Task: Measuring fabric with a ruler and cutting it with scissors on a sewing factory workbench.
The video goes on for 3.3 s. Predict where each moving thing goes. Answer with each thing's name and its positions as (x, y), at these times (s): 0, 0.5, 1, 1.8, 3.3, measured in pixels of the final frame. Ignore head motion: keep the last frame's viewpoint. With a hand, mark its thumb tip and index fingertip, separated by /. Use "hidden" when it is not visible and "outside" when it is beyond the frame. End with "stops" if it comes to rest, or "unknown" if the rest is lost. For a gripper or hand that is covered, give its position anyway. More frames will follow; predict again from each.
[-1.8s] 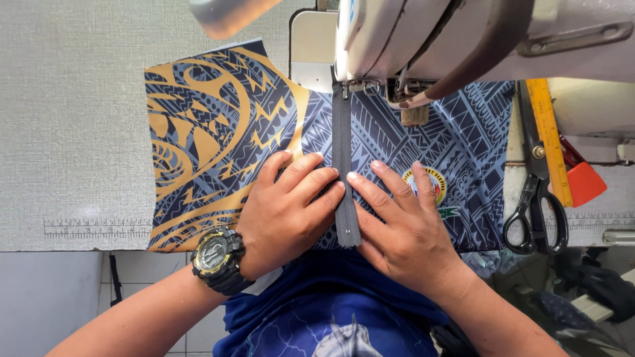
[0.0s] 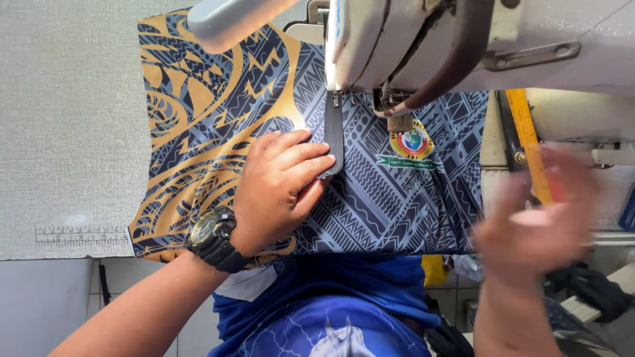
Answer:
navy and gold patterned fabric panel with zipper and white reverse: (313, 144) (314, 143) (312, 145) (309, 145) (291, 168)
left hand: (323, 178)/(333, 163) (322, 176)/(331, 162) (323, 183)/(331, 165) (327, 187)/(330, 178) (313, 160)/(316, 141)

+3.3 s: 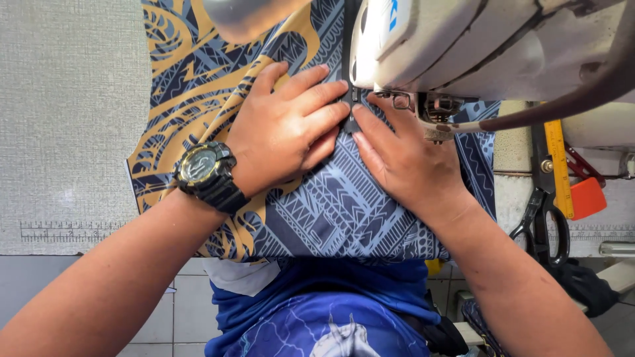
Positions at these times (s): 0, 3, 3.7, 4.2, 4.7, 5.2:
navy and gold patterned fabric panel with zipper and white reverse: (313, 139) (282, 93) (286, 82) (291, 78) (284, 73) (285, 61)
small red thread snips: (582, 165) (582, 165) (599, 145) (610, 132) (362, 124) (383, 125)
left hand: (339, 133)/(345, 110) (261, 39)/outside (319, 128)/(317, 106) (306, 103)/(304, 106) (320, 101)/(315, 105) (322, 99)/(317, 102)
right hand: (359, 131)/(358, 110) outside (575, 130)/(568, 127) (593, 132)/(626, 118) (366, 137)/(358, 114) (390, 134)/(386, 116)

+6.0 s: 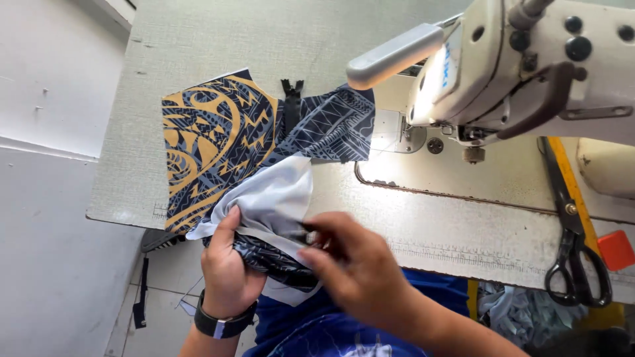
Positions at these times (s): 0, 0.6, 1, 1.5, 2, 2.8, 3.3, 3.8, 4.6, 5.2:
navy and gold patterned fabric panel with zipper and white reverse: (263, 178) (256, 177) (255, 180) (252, 182) (193, 171) outside (86, 126) (197, 150) (210, 146) (209, 154)
small red thread snips: (310, 234) (301, 217) (315, 229) (524, 197) stops
left hand: (249, 223)/(242, 204) (217, 208)/(247, 196) (234, 237)/(241, 222) (219, 218)/(176, 186) (34, 179)/outside unknown
right hand: (306, 257)/(306, 230) (295, 229)/(300, 234) (315, 244)/(320, 233) (359, 210)/(361, 189) (211, 102)/(222, 76) outside outside (318, 257)/(329, 203) (374, 273)/(383, 223) (567, 289)/(583, 251)

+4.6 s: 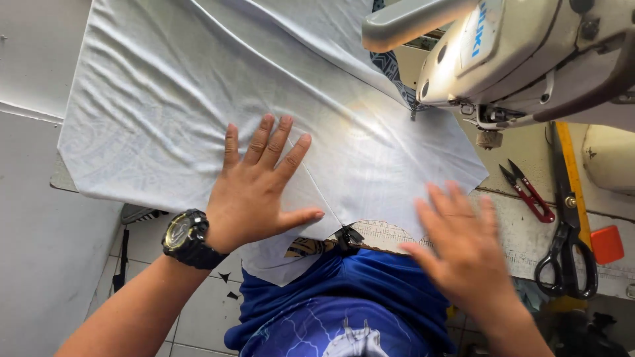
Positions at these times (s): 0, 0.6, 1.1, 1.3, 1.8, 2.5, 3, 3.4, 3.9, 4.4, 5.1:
navy and gold patterned fabric panel with zipper and white reverse: (263, 119) (263, 127) (260, 128) (261, 131) (260, 137) (267, 136) (270, 137) (273, 135) (266, 141) (263, 142) (259, 143)
large black tailor's scissors: (568, 216) (567, 213) (585, 253) (539, 264) (432, 291) (430, 292) (430, 294) (431, 296) (419, 292) (419, 288) (415, 285)
left hand: (321, 218)/(308, 136) (338, 245)/(327, 173) (327, 231)/(318, 215) (325, 226)/(318, 211) (329, 202)/(327, 181) (344, 202)/(343, 179) (346, 216)/(342, 214) (349, 185)/(345, 188) (350, 203)/(359, 190) (344, 208)/(361, 184) (342, 209)/(360, 184)
right hand: (403, 248)/(416, 204) (554, 269)/(571, 239) (562, 320)/(599, 273) unknown

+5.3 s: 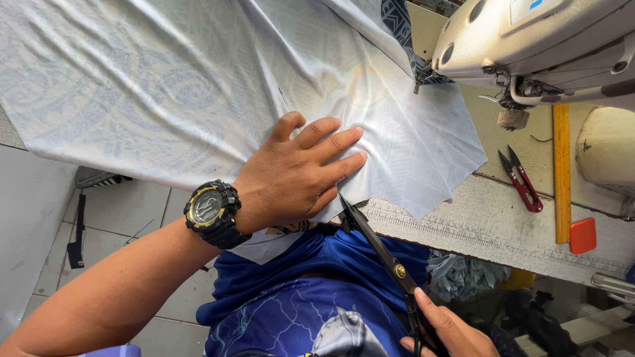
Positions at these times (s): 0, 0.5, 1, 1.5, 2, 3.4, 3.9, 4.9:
navy and gold patterned fabric panel with zipper and white reverse: (248, 104) (241, 101) (240, 98) (238, 97) (235, 95) (217, 86) (211, 87) (207, 83)
large black tailor's scissors: (398, 270) (393, 265) (386, 256) (384, 257) (379, 251) (370, 234) (361, 225) (355, 216)
left hand: (338, 185)/(358, 161) (335, 184)/(359, 156) (303, 154)/(312, 125) (303, 158)/(317, 137) (301, 165)/(320, 139) (287, 153)/(290, 101) (287, 160)/(287, 108) (289, 166)/(276, 97)
right hand: (408, 341)/(417, 288) (402, 340)/(410, 285) (395, 328)/(405, 274) (390, 332)/(402, 276) (381, 327)/(394, 269) (370, 309)/(381, 252) (360, 299)/(375, 243) (356, 287)/(369, 234)

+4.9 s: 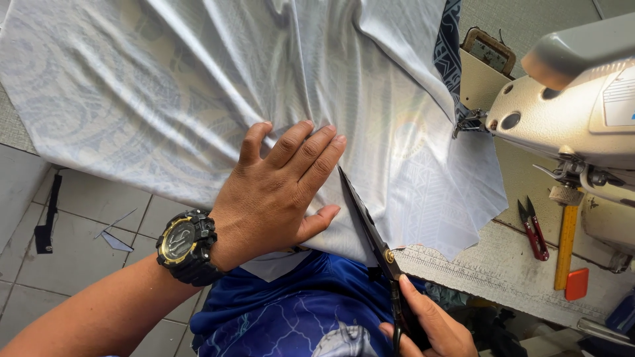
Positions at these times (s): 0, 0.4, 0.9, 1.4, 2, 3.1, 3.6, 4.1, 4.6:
navy and gold patterned fabric panel with zipper and white reverse: (268, 114) (264, 115) (279, 108) (276, 112) (273, 112) (270, 114) (271, 108) (324, 100) (342, 101)
large black tailor's scissors: (387, 256) (387, 249) (388, 248) (395, 248) (396, 241) (406, 239) (416, 240) (541, 286) hidden
left hand: (337, 207)/(341, 140) (336, 198)/(338, 144) (331, 193)/(358, 136) (330, 190)/(355, 131) (329, 190)/(355, 129) (329, 189)/(351, 129) (329, 162)/(348, 126) (339, 166)/(364, 124) (343, 165)/(367, 126)
right hand: (382, 328)/(402, 277) (383, 320)/(403, 271) (382, 320)/(402, 268) (391, 316)/(410, 262) (394, 298)/(410, 255) (415, 287)/(425, 251) (433, 296)/(437, 252) (524, 326)/(551, 293) (538, 231)/(547, 219)

